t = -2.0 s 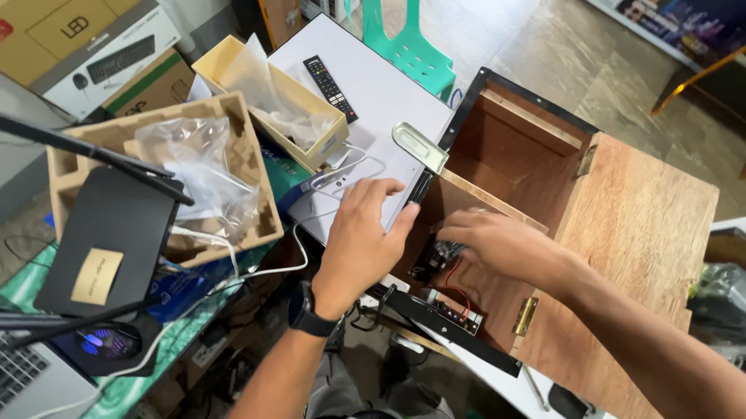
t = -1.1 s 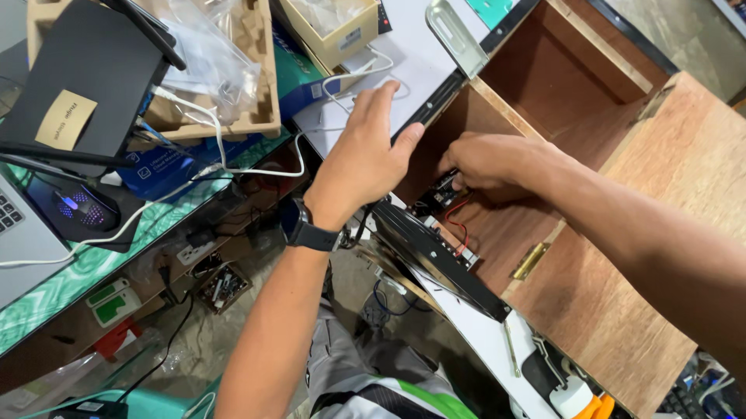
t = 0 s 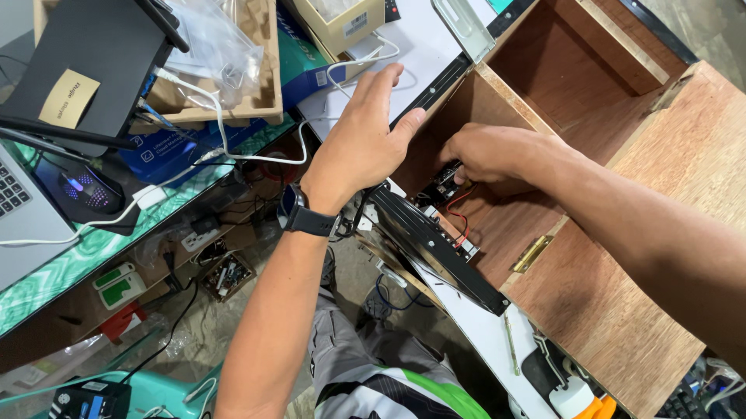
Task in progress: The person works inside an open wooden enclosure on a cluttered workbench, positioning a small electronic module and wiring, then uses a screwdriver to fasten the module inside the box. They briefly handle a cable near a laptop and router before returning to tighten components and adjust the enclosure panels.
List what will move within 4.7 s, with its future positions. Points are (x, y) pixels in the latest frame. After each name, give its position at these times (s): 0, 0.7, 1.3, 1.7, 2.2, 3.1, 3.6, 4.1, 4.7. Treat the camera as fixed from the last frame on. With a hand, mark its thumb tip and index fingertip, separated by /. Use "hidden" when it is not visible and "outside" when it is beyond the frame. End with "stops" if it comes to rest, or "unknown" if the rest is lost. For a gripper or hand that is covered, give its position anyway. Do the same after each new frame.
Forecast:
small black electronic module with wires: (444, 184) (444, 185) (444, 187) (443, 187) (443, 188) (446, 190) (449, 187) (451, 188) (462, 174)
left hand: (418, 113)/(397, 65) (420, 113)/(399, 65) (422, 113)/(403, 68) (421, 114)/(402, 68) (422, 113)/(403, 68) (425, 118)/(409, 72) (421, 122)/(410, 80) (420, 124)/(409, 85) (447, 193)/(458, 179)
right hand: (458, 180)/(443, 170) (462, 186)/(446, 174) (465, 191)/(450, 174) (468, 190)/(448, 174) (466, 186)/(446, 174) (464, 182)/(456, 180) (455, 176)/(446, 162) (455, 181)/(453, 168) (520, 108)/(524, 90)

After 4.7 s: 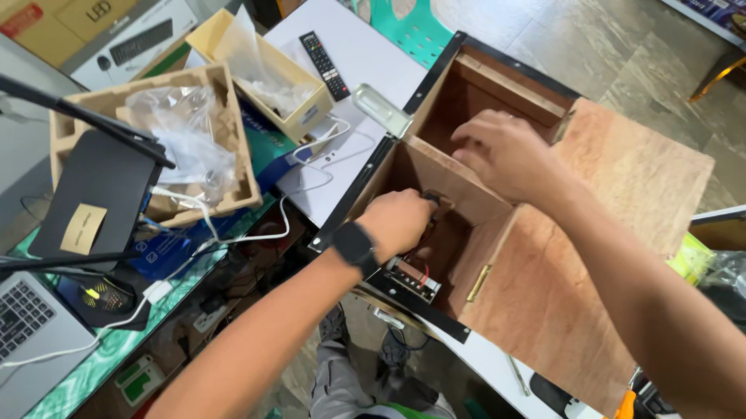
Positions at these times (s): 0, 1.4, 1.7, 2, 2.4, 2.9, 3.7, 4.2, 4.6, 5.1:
small black electronic module with wires: (429, 214) (423, 214) (420, 217) (414, 219) (416, 218) (411, 222) (415, 218) (415, 221) (415, 217) (412, 215)
left hand: (420, 233)/(427, 219) (421, 214)/(416, 204) (419, 205)/(416, 203) (413, 196)/(411, 194) (412, 196)/(410, 191) (408, 204)/(408, 199) (408, 221)/(409, 204) (411, 220)/(408, 204) (413, 217)/(410, 192) (415, 218)/(410, 201)
right hand: (457, 155)/(457, 139) (445, 167)/(449, 163) (447, 168)/(449, 164) (442, 166)/(446, 162) (441, 168)/(446, 164) (445, 167)/(448, 164) (440, 168)/(451, 166) (440, 170)/(453, 167) (439, 167)/(452, 163) (441, 159)/(453, 149)

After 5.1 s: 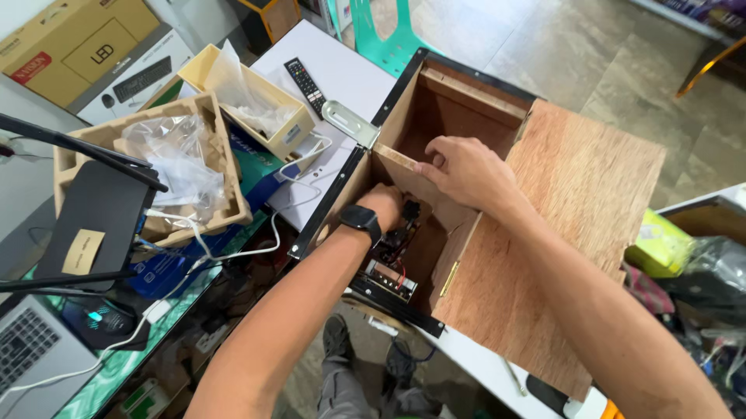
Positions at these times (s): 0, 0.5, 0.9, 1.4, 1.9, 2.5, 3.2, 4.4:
small black electronic module with wires: (402, 223) (411, 225) (414, 232) (408, 241) (405, 237) (398, 233) (400, 226) hidden
left hand: (405, 227)/(400, 210) (408, 227)/(407, 210) (415, 207)/(412, 207) (424, 217)/(422, 212) (399, 230)/(402, 217) (389, 228)/(388, 220) (337, 228)/(327, 210) (433, 252)/(435, 245)
right hand: (418, 166)/(431, 156) (423, 168)/(435, 160) (431, 168)/(444, 164) (442, 168)/(451, 167) (431, 170)/(441, 167) (410, 183)/(431, 175) (426, 196)/(436, 180) (560, 188)/(560, 181)

